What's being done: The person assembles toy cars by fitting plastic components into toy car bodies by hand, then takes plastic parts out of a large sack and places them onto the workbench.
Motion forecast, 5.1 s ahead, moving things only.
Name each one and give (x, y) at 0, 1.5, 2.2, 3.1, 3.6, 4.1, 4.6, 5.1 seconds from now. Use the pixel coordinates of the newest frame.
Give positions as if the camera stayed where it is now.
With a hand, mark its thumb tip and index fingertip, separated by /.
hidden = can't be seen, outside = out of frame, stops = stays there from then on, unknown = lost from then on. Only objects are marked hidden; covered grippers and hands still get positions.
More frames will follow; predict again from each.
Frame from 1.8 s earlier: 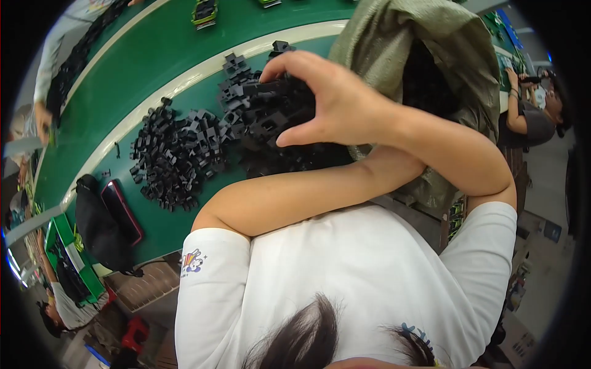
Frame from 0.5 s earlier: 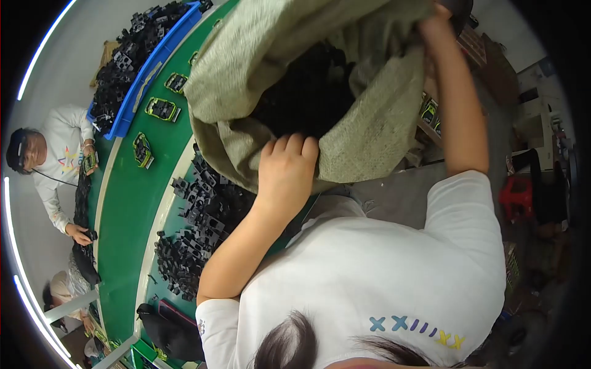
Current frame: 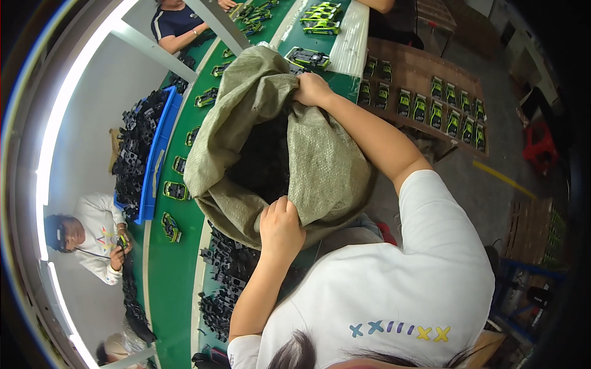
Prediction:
green woven sack: (277, 152) (266, 136) (281, 130) stops
handful of black plastic parts: hidden hidden (288, 126) (286, 119) (282, 116) (218, 115) (233, 255) (227, 248)
left hand: (293, 223)/(293, 207) (250, 127)/(213, 107) (279, 164)/(265, 130) (291, 147)/(275, 123) (291, 143)/(263, 116) (199, 143)/(197, 112) (248, 271)/(227, 253) (238, 279)/(215, 249)
right hand: (289, 96)/(292, 87) (268, 75)/(259, 58) (321, 137)/(302, 95) (308, 128)/(278, 95) (322, 123)/(273, 87) (291, 136)/(242, 71) (264, 256)/(226, 237) (258, 237)/(232, 192)

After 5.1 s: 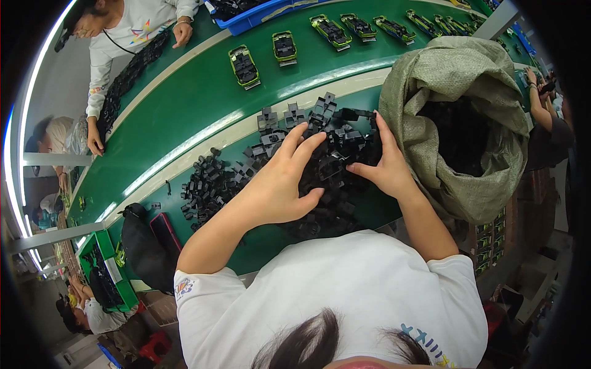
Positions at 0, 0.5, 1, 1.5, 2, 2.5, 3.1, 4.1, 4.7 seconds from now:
green woven sack: (454, 127) (454, 127) (454, 127) (454, 127) (454, 127) (436, 124) (462, 132) (460, 150) (460, 150)
left hand: (310, 188)/(322, 139) (277, 182)/(314, 155) (271, 174)/(310, 154) (272, 157)/(306, 134) (277, 158)/(294, 139) (425, 187)/(444, 165) (436, 187)/(443, 180) (431, 161)/(454, 127) (410, 164)/(435, 116)
right hand: (350, 167)/(374, 112) (351, 171)/(373, 119) (362, 161)/(369, 119) (301, 188)/(294, 123) (313, 186)/(318, 127) (469, 190)/(501, 199) (517, 183)/(513, 169) (463, 162)/(471, 148) (437, 181)/(462, 144)

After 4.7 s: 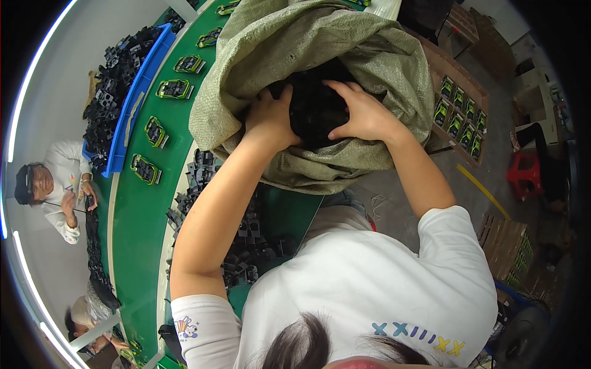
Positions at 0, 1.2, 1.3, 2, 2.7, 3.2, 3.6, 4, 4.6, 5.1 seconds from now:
green woven sack: (312, 92) (312, 92) (312, 92) (312, 92) (312, 92) (312, 92) (312, 92) (327, 103) (319, 105) (300, 102)
handful of black plastic parts: (318, 111) (324, 95) (325, 96) (347, 105) (211, 240) (231, 238) hidden hidden hidden hidden
handful of black plastic parts: hidden hidden hidden hidden hidden hidden hidden (336, 117) (344, 101) (320, 117)
left hand: (298, 146)/(284, 83) (315, 125)/(307, 71) (315, 125)/(308, 72) (338, 147)/(325, 98) (211, 274)/(187, 230) (230, 277)/(205, 231) (204, 257)/(181, 214) (268, 115)/(264, 76) (240, 98)/(227, 66) (224, 72)/(212, 53)
right hand: (334, 136)/(328, 79) (343, 121)/(343, 77) (345, 123)/(345, 79) (371, 131)/(378, 94) (252, 250)/(224, 223) (267, 238)/(242, 215) (356, 105)/(358, 72) (351, 140)/(325, 92) (343, 121)/(341, 72) (317, 162)/(318, 64)

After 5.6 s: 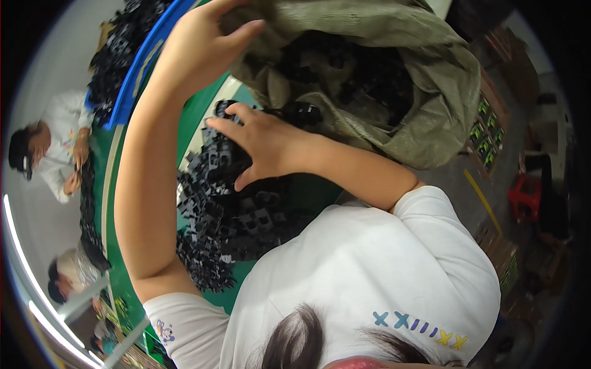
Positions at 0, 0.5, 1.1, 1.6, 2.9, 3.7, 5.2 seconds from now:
green woven sack: (360, 74) (366, 79) (369, 72) (427, 72) (377, 71) (374, 73) (370, 69)
handful of black plastic parts: hidden hidden hidden (364, 44) (412, 79) (257, 120) hidden
left hand: (257, 29)/(245, 6) (256, 24)/(247, 4) outside unknown
right hand: (239, 181)/(212, 121) (306, 139)/(299, 111) (342, 79)/(336, 53) (362, 66)/(370, 29) (408, 87)/(397, 62) (248, 149)/(250, 96) (353, 66)/(341, 30)

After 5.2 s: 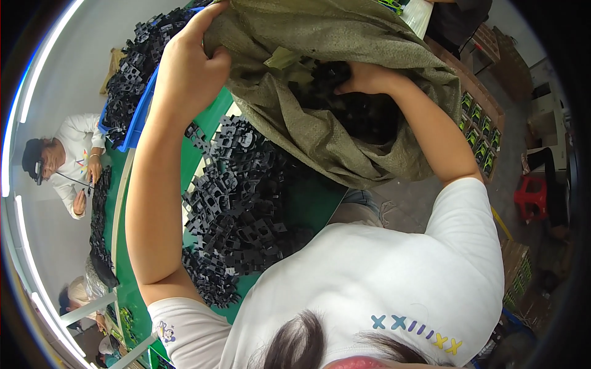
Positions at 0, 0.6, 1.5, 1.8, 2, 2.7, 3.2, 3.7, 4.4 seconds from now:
green woven sack: (340, 88) (335, 91) (327, 77) (313, 63) (324, 73) (328, 73) (342, 81) (336, 86) (341, 81)
handful of black plastic parts: (331, 76) (384, 84) hidden hidden hidden hidden hidden hidden hidden
black plastic part: (196, 137) (196, 137) hidden hidden hidden (223, 150) hidden hidden hidden
handful of black plastic parts: hidden hidden hidden hidden hidden hidden (307, 62) (290, 80) (247, 133)
left hand: (218, 49)/(225, 5) (220, 37)/(224, 0) (212, 43)/(221, 1) (199, 47)/(210, 5) (199, 52)/(213, 7) (190, 63)/(198, 12) (221, 43)/outside (215, 59)/(223, 11) (212, 57)/(215, 16)
right hand: (337, 88)/(324, 55) (385, 101)/(376, 63) (183, 132)/(177, 128) (170, 135)/(161, 130) (174, 134)/(165, 128) (230, 154)/(235, 138) (305, 71)/(311, 46) (320, 79)/(322, 50) (254, 161)/(253, 132)

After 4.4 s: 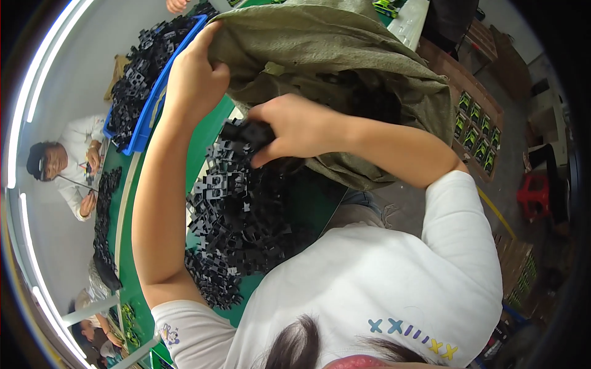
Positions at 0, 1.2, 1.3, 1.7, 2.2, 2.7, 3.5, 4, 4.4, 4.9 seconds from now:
green woven sack: (337, 83) (316, 121) (310, 124) (318, 97) (316, 103) (344, 92) (332, 99) stops
small black plastic piece: hidden hidden hidden (125, 250) (185, 293) hidden hidden hidden hidden hidden
handful of black plastic parts: hidden hidden hidden hidden hidden hidden hidden (362, 123) (358, 112) (324, 65)
left hand: (214, 63)/(216, 24) (298, 83)/(297, 99) (276, 92)/(294, 107) (125, 259)/(129, 255) (169, 299)/(170, 300) (165, 231)/(156, 217) (314, 177)/(334, 137) (369, 143)/(343, 111) (342, 140)/(333, 119) (340, 101)/(336, 56)
right hand: (255, 161)/(254, 134) (358, 75)/(351, 60) (326, 88)/(315, 72) (343, 77)/(330, 60) (339, 90)/(334, 84) (375, 104)/(366, 82) (385, 130)/(345, 97) (380, 132)/(344, 99) (379, 130)/(352, 94) (370, 119)/(357, 81)

